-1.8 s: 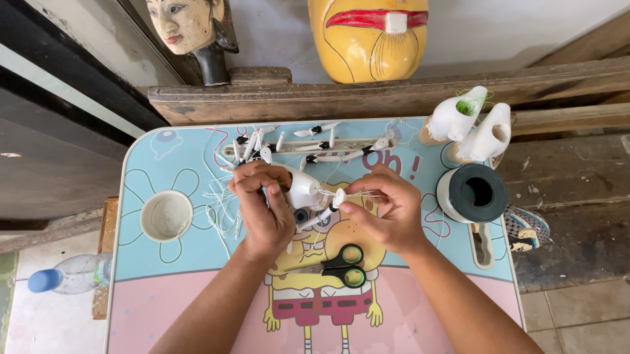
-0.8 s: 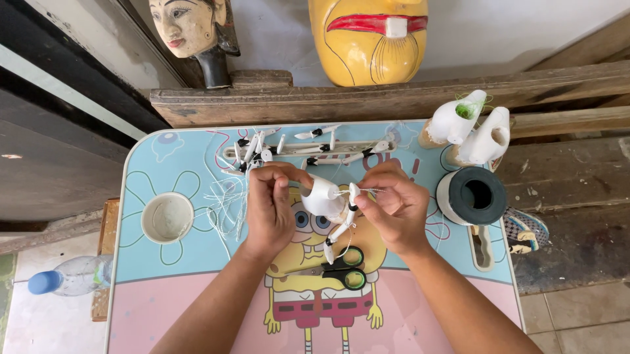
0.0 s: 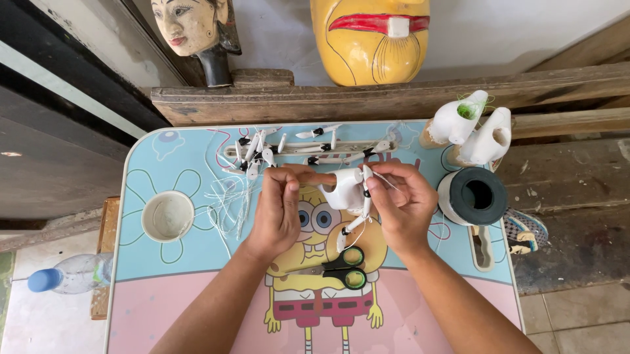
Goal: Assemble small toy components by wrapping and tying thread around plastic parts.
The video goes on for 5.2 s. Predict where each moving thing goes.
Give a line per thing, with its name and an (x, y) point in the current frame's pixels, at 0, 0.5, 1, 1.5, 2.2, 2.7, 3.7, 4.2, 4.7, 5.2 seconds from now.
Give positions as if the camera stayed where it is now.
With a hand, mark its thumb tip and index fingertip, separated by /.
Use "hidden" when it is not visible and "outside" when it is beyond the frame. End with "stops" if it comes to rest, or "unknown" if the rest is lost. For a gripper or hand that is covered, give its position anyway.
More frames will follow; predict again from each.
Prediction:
white wooden puppet torso: (345, 190) (346, 190) (345, 193) (346, 192) (347, 192) (346, 192) (353, 182) (348, 188) (342, 194) (338, 202)
white and black jointed puppet arm: (360, 216) (360, 219) (358, 222) (359, 221) (364, 224) (372, 223) (383, 212) (380, 217) (376, 226) (372, 238)
piece of white thread: (384, 179) (387, 177) (386, 180) (388, 178) (387, 176) (385, 171) (351, 166) (335, 164) (328, 171) (319, 180)
left hand: (289, 180)/(299, 190) (293, 185)/(302, 197) (334, 193)/(328, 186) (326, 184)/(320, 183) (307, 183)/(307, 190) (294, 177)/(298, 186) (295, 175)/(296, 183) (316, 179)/(314, 180) (307, 171)/(308, 176) (310, 177)/(301, 184)
right hand: (370, 181)/(376, 171) (356, 187)/(374, 167) (353, 192)/(370, 172) (358, 187)/(375, 168) (361, 185)/(374, 169) (362, 182)/(373, 165) (380, 168)/(385, 151) (373, 176)/(378, 158) (365, 184)/(370, 167) (354, 194)/(357, 177)

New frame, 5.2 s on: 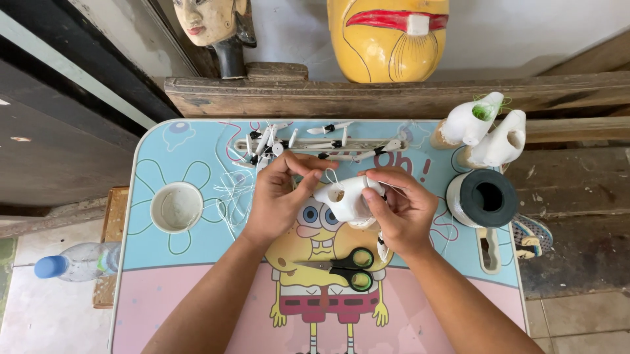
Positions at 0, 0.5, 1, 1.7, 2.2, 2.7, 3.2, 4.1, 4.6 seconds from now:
white wooden puppet torso: (348, 200) (347, 199) (364, 181) (358, 186) (351, 191) (344, 201) (345, 202) (340, 215) (340, 217)
white and black jointed puppet arm: (382, 236) (383, 241) (392, 212) (387, 215) (385, 216) (382, 223) (382, 222) (386, 247) (389, 257)
piece of white thread: (331, 176) (325, 183) (325, 162) (402, 169) (398, 171) (382, 173) (381, 173) (345, 179) (338, 178)
left hand: (322, 173)/(313, 180) (322, 186)/(309, 190) (280, 166)/(266, 148) (335, 191)/(345, 168) (336, 185)/(336, 170) (327, 175)/(326, 169) (328, 172)/(332, 169) (339, 187)/(343, 180) (339, 187)/(334, 175)
right hand: (365, 192)/(369, 175) (364, 190)/(368, 175) (393, 168)/(396, 155) (383, 178)/(387, 162) (378, 179)/(380, 162) (363, 181)/(365, 166) (365, 178)/(367, 163) (352, 187)/(353, 173) (354, 184)/(358, 164)

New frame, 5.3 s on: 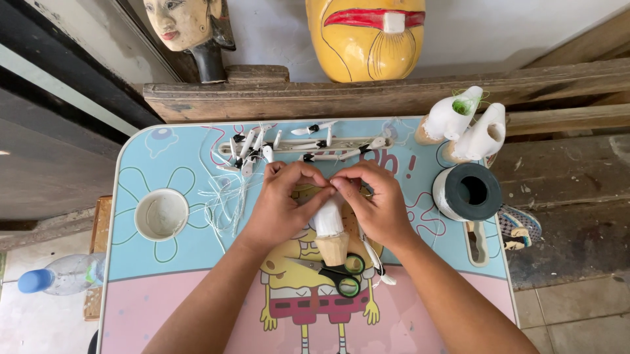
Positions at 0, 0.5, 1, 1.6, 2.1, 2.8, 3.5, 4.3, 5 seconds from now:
white wooden puppet torso: (329, 224) (335, 210) (332, 204) (334, 191) (327, 182) (326, 182) (324, 189) (322, 176) (327, 167)
white and black jointed puppet arm: (371, 252) (367, 238) (364, 230) (358, 212) (356, 207) (346, 210) (344, 209) (345, 199) (343, 193)
piece of white thread: (330, 184) (346, 178) (354, 184) (358, 187) (351, 185) (340, 192) (333, 176) (331, 154) (341, 141)
left hand: (334, 191)/(322, 185) (340, 207)/(331, 183) (351, 225)/(337, 179) (339, 208)/(331, 178) (332, 203)/(329, 172) (333, 198)/(334, 181) (332, 199)/(331, 175) (327, 181)/(325, 151) (335, 152)/(335, 142)
right hand: (337, 180)/(332, 179) (356, 169)/(350, 169) (368, 177)/(360, 175) (368, 181)/(364, 178) (365, 181)/(363, 179) (353, 191)/(350, 187) (343, 174)/(337, 171) (341, 152)/(331, 150) (349, 133)/(343, 129)

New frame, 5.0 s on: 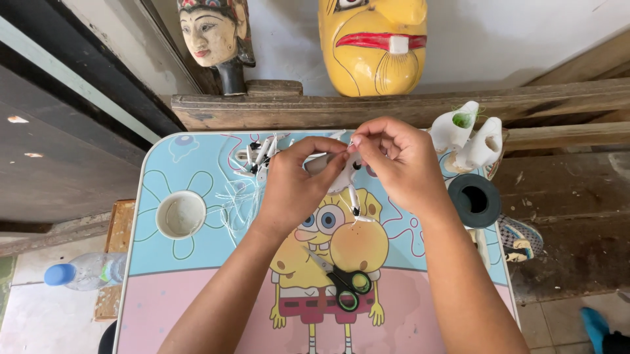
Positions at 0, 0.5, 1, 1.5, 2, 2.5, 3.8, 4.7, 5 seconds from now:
white and black jointed puppet arm: (352, 195) (354, 191) (356, 189) (360, 185) stops
piece of white thread: (350, 148) (352, 148) (352, 147) (350, 132) (352, 130) (355, 141) (346, 147) stops
right hand: (358, 140)/(352, 137) (357, 142)/(353, 138) (358, 140)/(352, 136) (370, 132)/(364, 125) (384, 136)/(378, 124) (352, 141)/(353, 139) (351, 150)/(349, 144) stops

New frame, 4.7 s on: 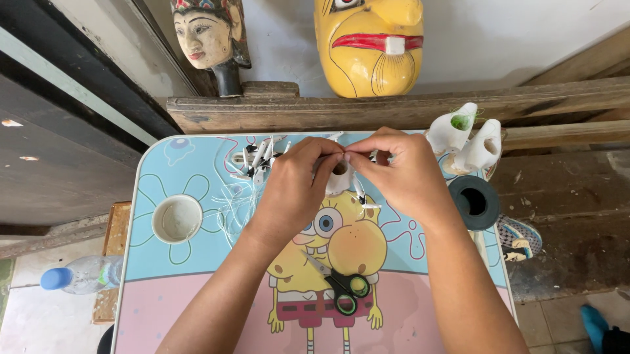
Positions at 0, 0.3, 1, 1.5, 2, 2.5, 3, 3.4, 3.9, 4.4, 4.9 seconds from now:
white and black jointed puppet arm: (359, 189) (360, 189) (359, 188) (359, 189) (358, 184) (359, 184) (358, 183) (358, 183) (360, 188) (360, 186) (371, 179)
piece of white thread: (345, 152) (346, 153) (342, 150) (340, 151) (348, 149) (350, 149) (346, 149) (334, 143) (342, 149) (351, 156) (360, 150)
left hand: (336, 156)/(341, 158) (340, 156)/(340, 161) (336, 154)/(339, 154) (335, 154)/(338, 153) (339, 156)/(341, 153) (343, 161)/(346, 155) (340, 158)/(343, 153) (331, 155)/(335, 148) (343, 179)/(338, 131) (347, 165)/(347, 153) (350, 165)/(350, 153)
right hand: (349, 155)/(344, 151) (348, 154)/(347, 150) (353, 150)/(345, 144) (347, 153)/(345, 151) (361, 144)/(355, 143) (359, 142)/(352, 139) (368, 137)/(357, 128) (365, 158)/(354, 146) (359, 161)/(357, 157) (362, 158)/(355, 159) (374, 139)/(369, 141)

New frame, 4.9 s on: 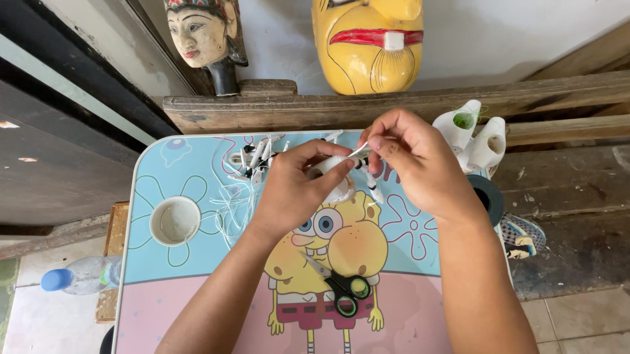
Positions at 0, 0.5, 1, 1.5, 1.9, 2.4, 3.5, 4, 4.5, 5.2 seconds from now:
white wooden puppet torso: (337, 181) (347, 194) (356, 198) (354, 196) (353, 197) (347, 196) (341, 198) (345, 204) stops
white and black jointed puppet arm: (370, 180) (380, 190) (367, 174) (354, 170) (352, 172) hidden (342, 169) (346, 175) (348, 174) (359, 175)
piece of white thread: (358, 150) (359, 155) (349, 156) (337, 142) (344, 143) (345, 146) (330, 155) (328, 157) (334, 152) (331, 165)
left hand: (348, 166)/(348, 154) (354, 167)/(358, 162) (350, 171)/(353, 167) (343, 165)/(345, 163) (341, 165)/(344, 166) (331, 162)/(336, 165) (320, 156)/(325, 155) (330, 162)/(338, 162) (328, 158)/(335, 159) (332, 165)/(329, 160)
right hand: (373, 139)/(368, 141) (366, 143)/(364, 142) (352, 144)/(352, 139) (347, 155)/(344, 151) (345, 158)/(340, 154) (343, 162)/(339, 162) (339, 157)/(336, 152) (333, 159)/(330, 155) (339, 158)/(336, 140) (347, 185)/(337, 162)

